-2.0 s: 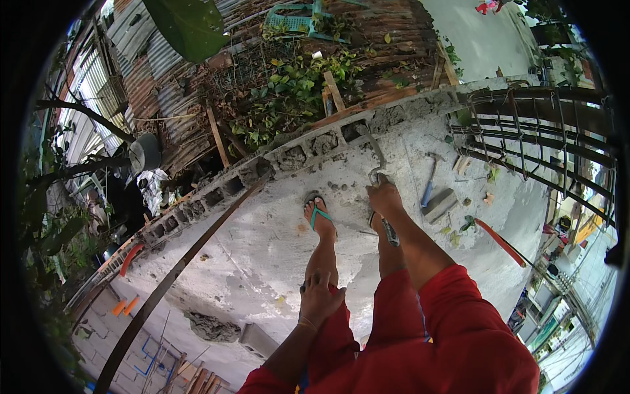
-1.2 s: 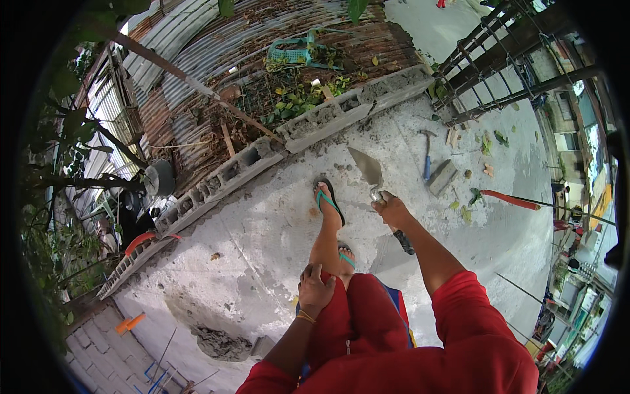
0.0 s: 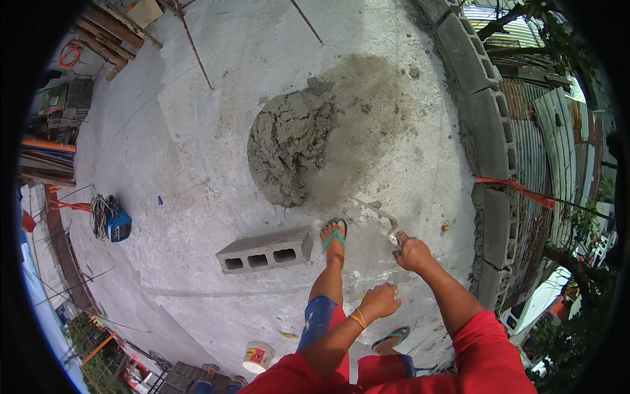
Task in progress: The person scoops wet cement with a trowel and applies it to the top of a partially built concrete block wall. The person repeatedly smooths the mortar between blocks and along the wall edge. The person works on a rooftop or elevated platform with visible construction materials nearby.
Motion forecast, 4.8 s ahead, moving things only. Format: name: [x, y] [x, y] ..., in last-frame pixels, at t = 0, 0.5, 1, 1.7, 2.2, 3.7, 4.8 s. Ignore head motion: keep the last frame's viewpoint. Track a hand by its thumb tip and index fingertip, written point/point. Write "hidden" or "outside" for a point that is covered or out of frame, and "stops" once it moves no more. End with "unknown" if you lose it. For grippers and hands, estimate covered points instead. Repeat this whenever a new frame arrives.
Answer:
pointed steel trowel with wooden handle: [391, 231] [333, 164] [361, 193] [334, 193] [352, 197] [511, 271] [504, 247]
left hand: [401, 301]/[393, 293] [409, 265]/[402, 257] [416, 276]/[410, 268] [408, 277]/[403, 271] [404, 283]/[399, 276] [369, 326]/[364, 312] [382, 325]/[373, 313]
right hand: [396, 255]/[401, 234] [342, 175]/[343, 160] [357, 195]/[361, 204] [328, 201]/[340, 200] [349, 197]/[354, 210] [514, 271]/[507, 280] [507, 248]/[497, 250]

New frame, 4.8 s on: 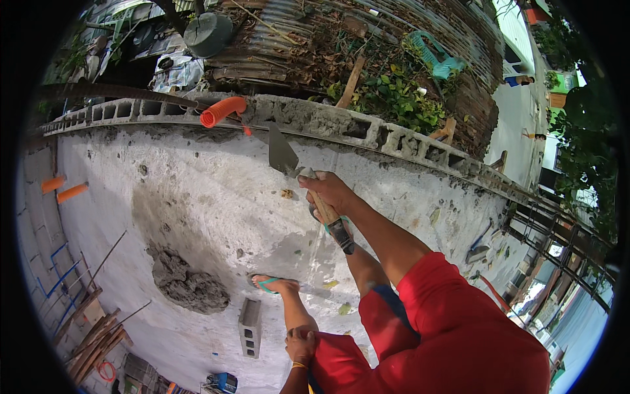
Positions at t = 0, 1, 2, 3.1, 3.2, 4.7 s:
pointed steel trowel with wooden handle: [303, 175] [374, 187] [301, 155] [245, 241] [238, 245] [194, 273]
left hand: [311, 334]/[299, 330] [312, 333]/[299, 328] [315, 331]/[301, 328] [289, 300]/[282, 290] [284, 296]/[278, 287] [228, 302]/[227, 290]
right hand: [301, 179]/[304, 187] [380, 188]/[373, 199] [302, 147]/[297, 164] [257, 253]/[261, 247] [249, 259]/[252, 250] [193, 276]/[203, 274]

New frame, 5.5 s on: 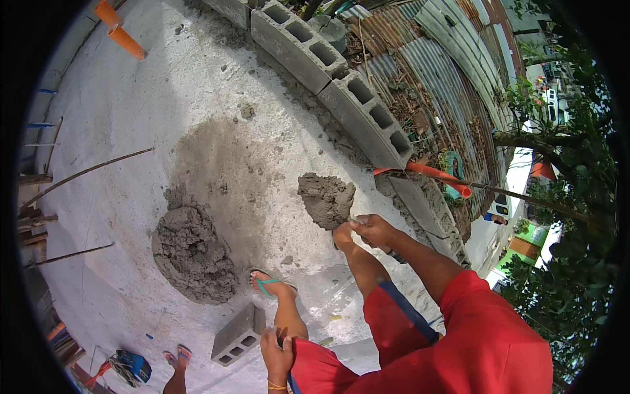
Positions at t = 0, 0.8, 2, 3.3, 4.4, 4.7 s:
pointed steel trowel with wooden handle: [349, 221] [398, 153] [231, 231] [234, 247] [375, 148] [378, 98]
left hand: [291, 338]/[277, 327] [322, 328]/[306, 323] [314, 297]/[305, 287] [317, 305]/[311, 295] [311, 337]/[298, 330] [326, 338]/[312, 332]
right hand: [350, 221]/[356, 232] [396, 156]/[404, 151] [247, 236]/[242, 228] [234, 258]/[243, 255] [374, 164]/[375, 158] [378, 111]/[384, 107]

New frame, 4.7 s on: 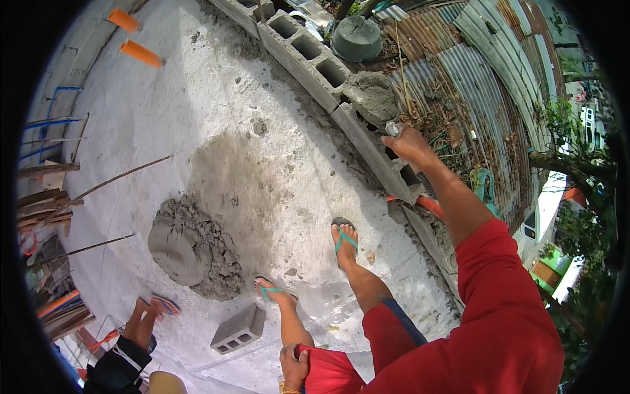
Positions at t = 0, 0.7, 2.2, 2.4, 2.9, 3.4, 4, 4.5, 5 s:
pointed steel trowel with wooden handle: [390, 126] [384, 120] [340, 130] [346, 120] [342, 133] [353, 150] [362, 152] [353, 125] [371, 178]
left hand: [306, 353]/[296, 346] [298, 310]/[284, 292] [250, 266]/[246, 245] [252, 267]/[247, 248] [252, 268]/[248, 250] [252, 268]/[249, 249] [256, 271]/[252, 252] [252, 268]/[246, 251] [247, 260]/[245, 242]
right hand: [387, 142]/[397, 136] [384, 137]/[392, 131] [359, 123]/[333, 126] [359, 120]/[335, 121] [355, 130]/[332, 134] [369, 148]/[345, 155] [377, 152]/[354, 156] [361, 121]/[341, 130] [382, 176]/[361, 183]

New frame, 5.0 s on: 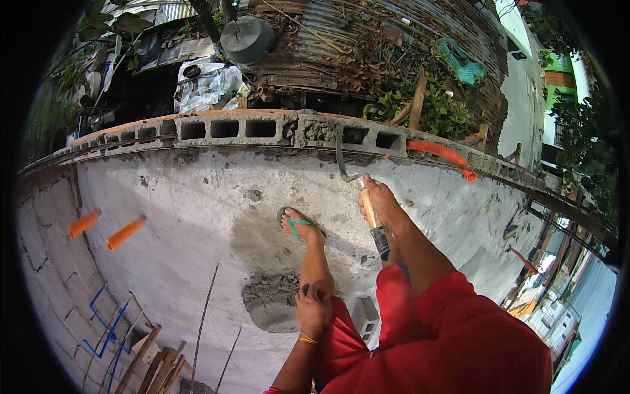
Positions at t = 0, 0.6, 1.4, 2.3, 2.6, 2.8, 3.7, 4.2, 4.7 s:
pointed steel trowel with wooden handle: [358, 181] [390, 190] [381, 158] [369, 157] [368, 157] [363, 154] [353, 153] stops
left hand: [328, 297]/[318, 287] [365, 279]/[351, 276] [320, 132]/[309, 144] [289, 164]/[289, 161] [310, 164]/[308, 167] [311, 140]/[310, 147] stops
right hand: [365, 174]/[355, 189] [396, 199]/[390, 201] [377, 185]/[384, 175] [373, 176]/[375, 163] [371, 179]/[373, 168] [366, 175]/[370, 166] [358, 172]/[364, 165] stops

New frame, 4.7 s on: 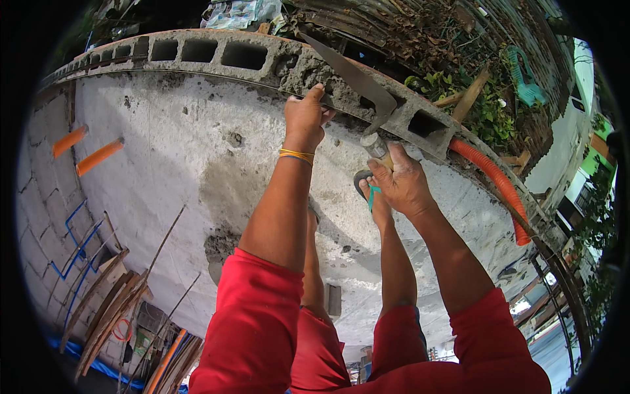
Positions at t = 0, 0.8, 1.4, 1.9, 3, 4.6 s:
pointed steel trowel with wooden handle: [373, 131] [408, 188] [402, 200] [312, 230] [278, 240] [298, 246]
left hand: [319, 86]/[315, 92] [319, 87]/[303, 96] [314, 238]/[310, 240] [349, 286]/[331, 272] [348, 298]/[345, 282] [352, 308]/[355, 292]
right hand: [367, 157]/[382, 147] [403, 216]/[412, 205] [406, 224]/[420, 214] [329, 241]/[316, 223] [278, 248]/[291, 241] [291, 248]/[305, 250]

